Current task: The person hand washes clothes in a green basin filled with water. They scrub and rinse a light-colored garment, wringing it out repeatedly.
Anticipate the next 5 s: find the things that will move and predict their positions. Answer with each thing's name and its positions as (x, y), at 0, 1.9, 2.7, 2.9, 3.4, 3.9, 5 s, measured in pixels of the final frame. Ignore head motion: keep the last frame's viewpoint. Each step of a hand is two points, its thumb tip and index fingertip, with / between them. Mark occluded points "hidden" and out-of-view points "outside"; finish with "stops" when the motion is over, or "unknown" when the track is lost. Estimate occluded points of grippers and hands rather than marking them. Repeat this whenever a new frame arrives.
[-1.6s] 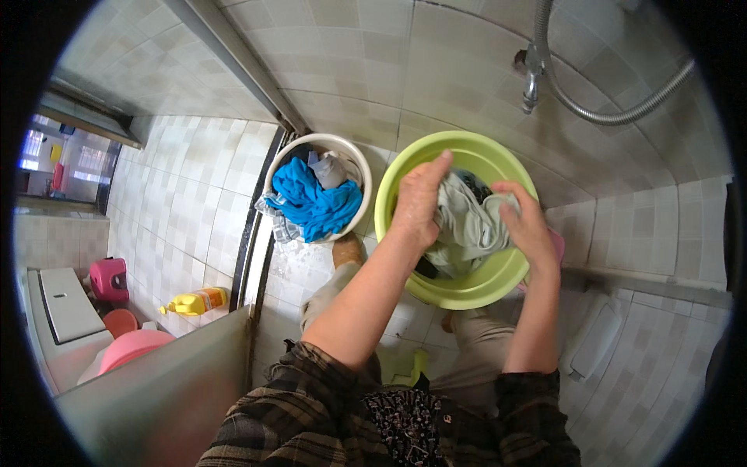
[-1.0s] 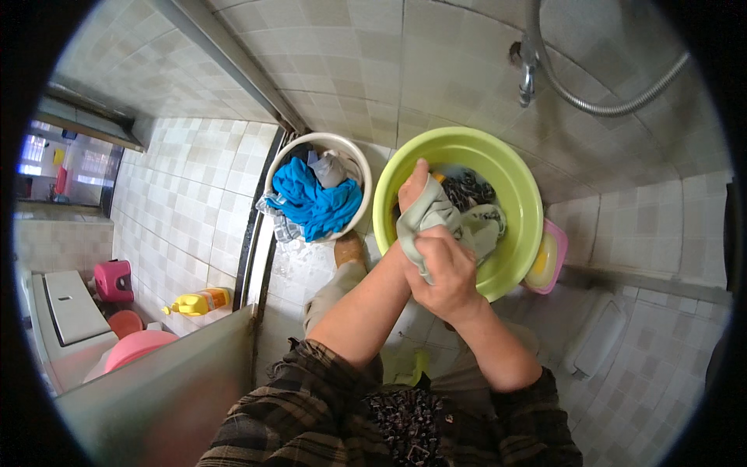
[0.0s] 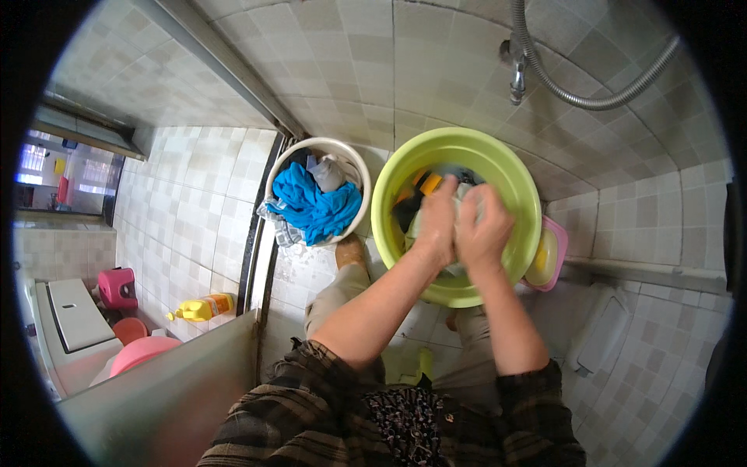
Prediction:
pale gray-green garment: (456, 218) (467, 231) (493, 230) (460, 213) (456, 222) (463, 237) (459, 199)
left hand: (456, 183)/(462, 188) (470, 193)/(478, 203) (497, 225)/(472, 230) (468, 177)/(460, 199) (444, 187)/(437, 185) (458, 189)/(476, 199) (450, 179)/(461, 195)
right hand: (465, 197)/(471, 201) (481, 183)/(484, 183) (544, 177)/(535, 183) (466, 201)/(473, 201) (422, 240)/(431, 246) (485, 188)/(483, 193) (469, 194)/(471, 209)

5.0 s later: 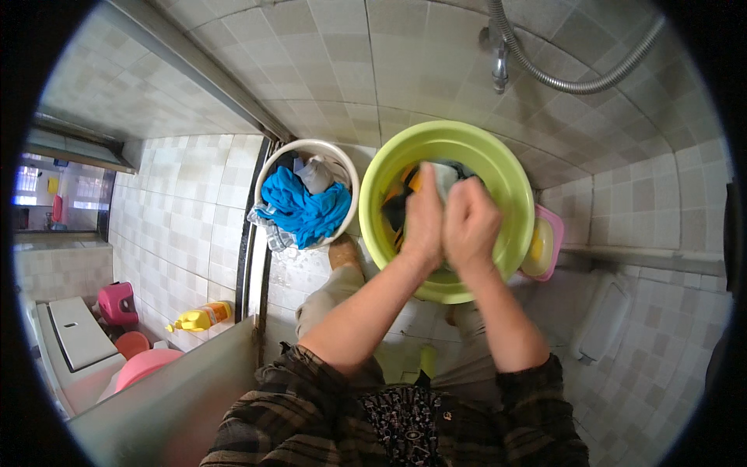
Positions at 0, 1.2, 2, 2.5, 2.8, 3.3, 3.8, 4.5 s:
pale gray-green garment: (445, 193) (470, 215) (421, 199) (434, 214) (454, 233) (436, 206) (439, 204) (452, 224)
left hand: (435, 172)/(448, 187) (481, 197)/(483, 195) (411, 171)/(424, 174) (431, 171)/(437, 178) (449, 172)/(459, 178) (423, 164)/(433, 184) (428, 163)/(441, 176) (445, 170)/(461, 179)
right hand: (454, 187)/(457, 202) (511, 156)/(487, 173) (426, 217)/(433, 216) (417, 223)/(426, 220) (460, 185)/(466, 195) (420, 224)/(438, 238) (436, 207)/(447, 223) (466, 183)/(471, 199)

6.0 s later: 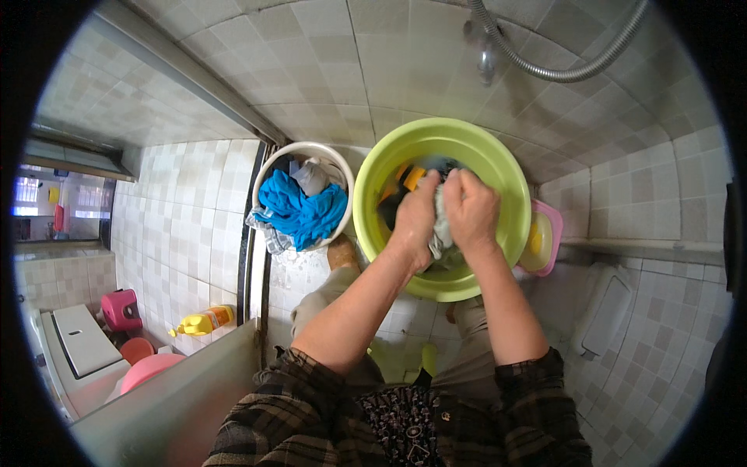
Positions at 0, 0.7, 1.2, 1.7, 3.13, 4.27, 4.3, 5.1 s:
pale gray-green garment: (441, 224) (432, 217) (437, 222) (446, 218) (445, 210) (479, 203) (461, 202) (453, 219)
left hand: (432, 170)/(447, 177) (422, 163)/(441, 174) (424, 164)/(446, 183) (424, 160)/(446, 174) (404, 153)/(425, 157) (441, 191)/(442, 185) (437, 193)/(434, 181) (415, 178)/(417, 178)
right hand: (447, 178)/(454, 194) (436, 197)/(448, 212) (443, 188)/(451, 207) (465, 164)/(469, 185) (468, 169)/(455, 171) (435, 185)/(443, 211) (423, 197)/(433, 220) (383, 240)/(407, 251)

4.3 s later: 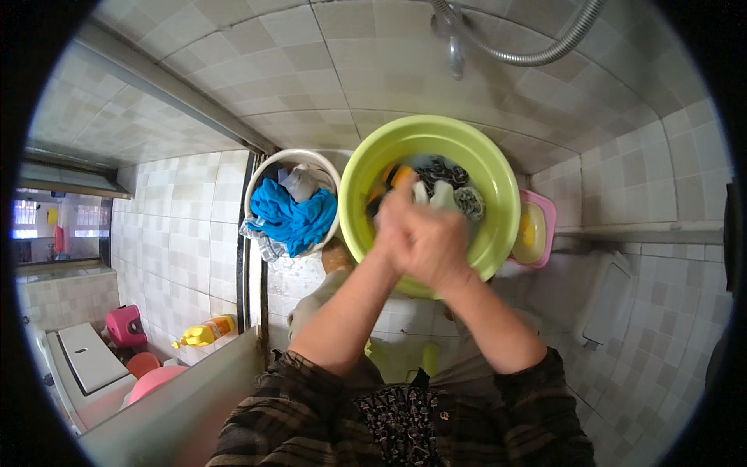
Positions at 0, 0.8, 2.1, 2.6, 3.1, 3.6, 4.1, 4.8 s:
pale gray-green garment: (442, 198) (435, 217) (458, 212) (442, 203) (419, 206) (414, 194) (421, 194) (424, 215)
left hand: (419, 191)/(416, 180) (395, 178)/(400, 178) (446, 194)/(434, 191) (383, 145)/(416, 161) (426, 186)/(422, 191) (415, 185)/(411, 183) (420, 184)/(423, 191) (417, 174)/(435, 183)
right hand: (400, 197)/(414, 219) (363, 242)/(388, 251) (502, 152)/(496, 164) (496, 145)/(491, 162) (422, 177)/(431, 175) (392, 212)/(401, 211) (405, 200)/(417, 206) (430, 170)/(438, 184)

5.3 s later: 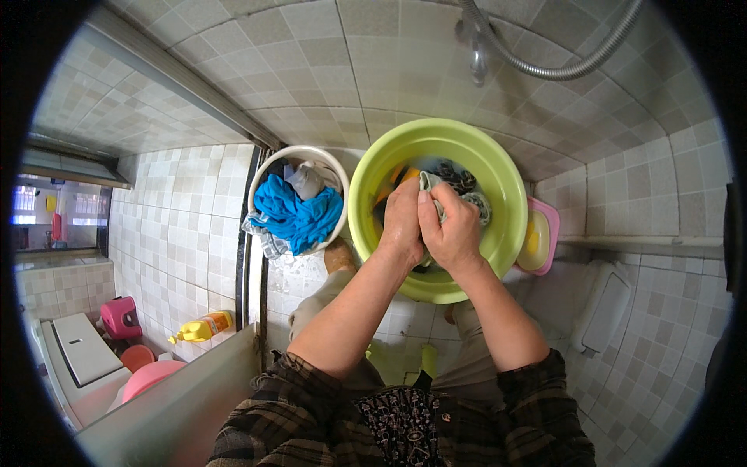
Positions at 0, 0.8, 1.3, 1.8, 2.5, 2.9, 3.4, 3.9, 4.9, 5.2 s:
pale gray-green garment: (434, 198) (433, 243) (446, 245) (435, 245) (444, 237) (448, 233) (447, 236) (434, 234) stops
left hand: (417, 179)/(430, 181) (430, 177)/(448, 188) (444, 181)/(460, 193) (434, 181)/(449, 191) (449, 183)/(454, 199) (444, 182)/(459, 197) (449, 183)/(447, 203) (433, 175)/(440, 189) stops
right hand: (422, 195)/(431, 201) (437, 185)/(445, 199) (452, 176)/(459, 193) (438, 185)/(447, 199) (456, 174)/(462, 192) (462, 166)/(464, 183) (458, 167)/(462, 184) (441, 177)/(449, 192) stops

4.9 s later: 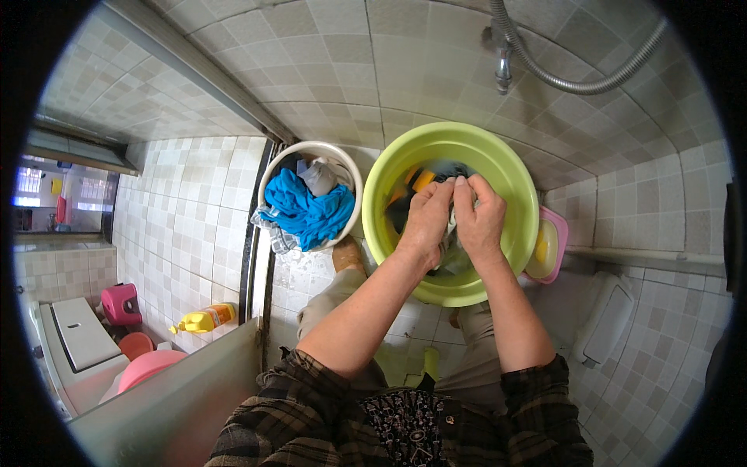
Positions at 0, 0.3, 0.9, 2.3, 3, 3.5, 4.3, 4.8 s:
pale gray-green garment: (451, 236) (451, 236) (451, 236) (453, 236) (454, 235) (455, 236) (455, 201) (442, 200)
left hand: (452, 179)/(459, 193) (453, 179)/(459, 192) (453, 179)/(458, 194) (454, 180)/(459, 195) (455, 181)/(461, 194) (457, 181)/(462, 193) (443, 178)/(454, 188) (427, 175)/(441, 188)
right hand: (461, 179)/(465, 196) (461, 180)/(466, 196) (462, 180)/(466, 195) (462, 182)/(467, 198) (463, 182)/(468, 197) (465, 184)/(470, 199) (449, 200)/(456, 212) (442, 203)/(448, 217)

